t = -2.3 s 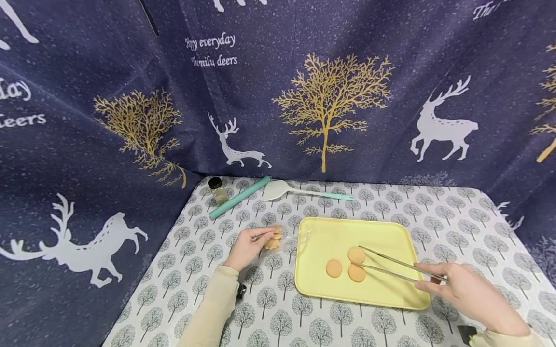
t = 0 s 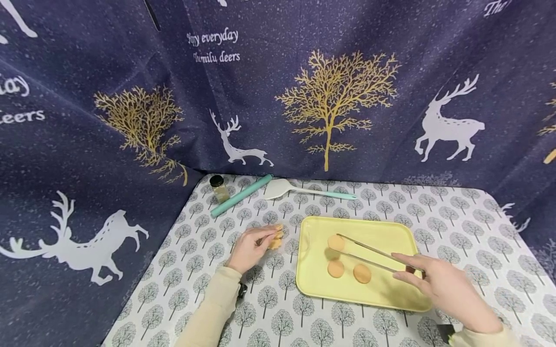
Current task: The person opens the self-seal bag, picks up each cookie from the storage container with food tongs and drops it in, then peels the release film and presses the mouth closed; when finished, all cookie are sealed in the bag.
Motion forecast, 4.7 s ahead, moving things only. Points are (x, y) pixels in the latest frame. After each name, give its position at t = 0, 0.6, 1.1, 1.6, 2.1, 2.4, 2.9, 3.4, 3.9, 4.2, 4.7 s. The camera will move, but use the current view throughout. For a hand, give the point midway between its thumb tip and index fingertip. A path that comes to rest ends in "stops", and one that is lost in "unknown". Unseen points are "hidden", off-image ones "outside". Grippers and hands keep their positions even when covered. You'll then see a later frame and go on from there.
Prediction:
metal food tongs: (379, 258) (339, 245) (324, 242) (324, 244) (339, 247) (364, 259) (385, 276) (379, 281) (381, 279) (384, 274) (367, 257)
round cookie: (336, 242) (301, 235) (289, 235) (287, 241) stops
round cookie: (335, 269) (335, 269) (335, 269) (335, 269) (335, 269) (335, 269) (335, 269) (335, 269) (337, 267) (339, 262) (324, 241)
right hand: (392, 266) (351, 254) (336, 248) (335, 250) (354, 255) (376, 264) (398, 281) (396, 284) (396, 288) (396, 284) (379, 267)

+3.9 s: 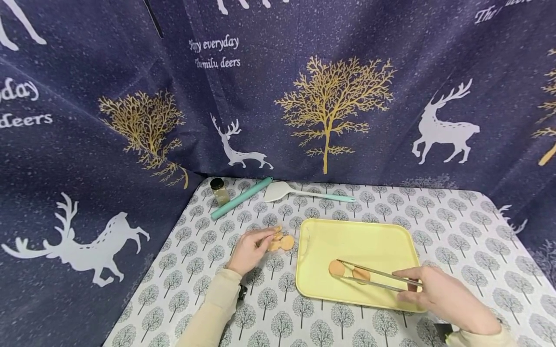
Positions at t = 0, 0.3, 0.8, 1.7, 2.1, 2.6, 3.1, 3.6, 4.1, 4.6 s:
metal food tongs: (380, 279) (382, 275) (365, 257) (327, 248) (321, 248) (320, 248) (324, 249) (323, 249) (332, 248) (388, 264)
round cookie: (336, 268) (338, 263) (323, 242) (294, 239) (288, 241) stops
right hand: (394, 288) (394, 283) (377, 266) (338, 255) (332, 254) (329, 254) (334, 254) (332, 254) (343, 254) (404, 275)

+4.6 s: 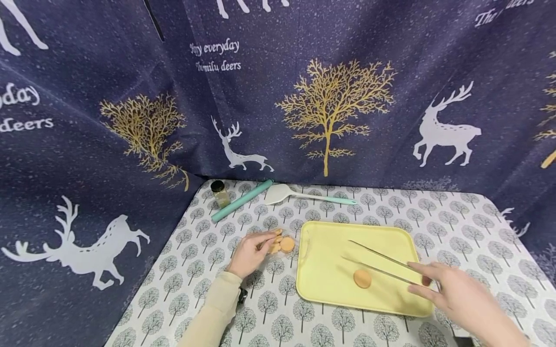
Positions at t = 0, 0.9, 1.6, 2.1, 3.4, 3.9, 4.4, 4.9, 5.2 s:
metal food tongs: (389, 267) (414, 295) (418, 298) (418, 298) (378, 261) (341, 254) (328, 251) (323, 248) (322, 248)
round cookie: (362, 278) (362, 278) (366, 282) (367, 282) (335, 242) (304, 245) (291, 243) stops
right hand: (406, 279) (432, 305) (432, 307) (435, 308) (393, 270) (355, 261) (339, 256) (334, 253) (332, 254)

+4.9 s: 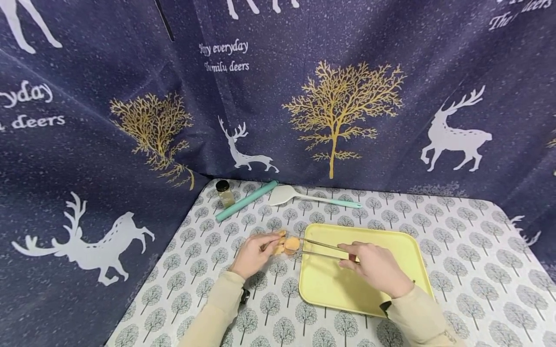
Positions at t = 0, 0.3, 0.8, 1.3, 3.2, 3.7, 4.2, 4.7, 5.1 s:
metal food tongs: (328, 252) (327, 252) (327, 253) (340, 259) hidden hidden (467, 300) stops
right hand: (338, 257) (336, 257) (337, 258) (353, 263) unknown

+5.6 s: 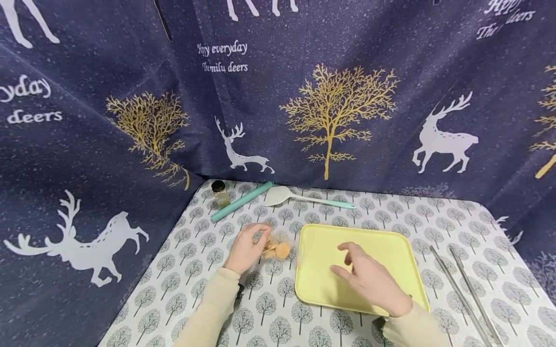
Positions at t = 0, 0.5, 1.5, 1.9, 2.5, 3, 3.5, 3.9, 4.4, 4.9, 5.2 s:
left hand: (270, 231) (273, 230) (265, 229) (254, 231) (250, 229) (264, 235) (268, 235) (261, 233) (264, 235) (253, 225) (250, 220)
right hand: (334, 257) (312, 246) (303, 231) (295, 223) (288, 216) (285, 214) (283, 221) (290, 240) (273, 236) stops

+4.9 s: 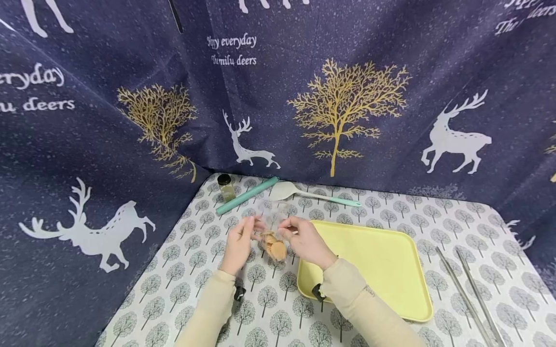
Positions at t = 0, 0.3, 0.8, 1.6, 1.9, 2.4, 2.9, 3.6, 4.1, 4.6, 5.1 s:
left hand: (258, 220) (255, 215) (259, 217) (250, 223) (250, 226) (248, 222) (253, 216) (264, 220) (266, 223) stops
right hand: (278, 232) (279, 231) (282, 226) (292, 216) (291, 220) (294, 220) (303, 207) (263, 217) stops

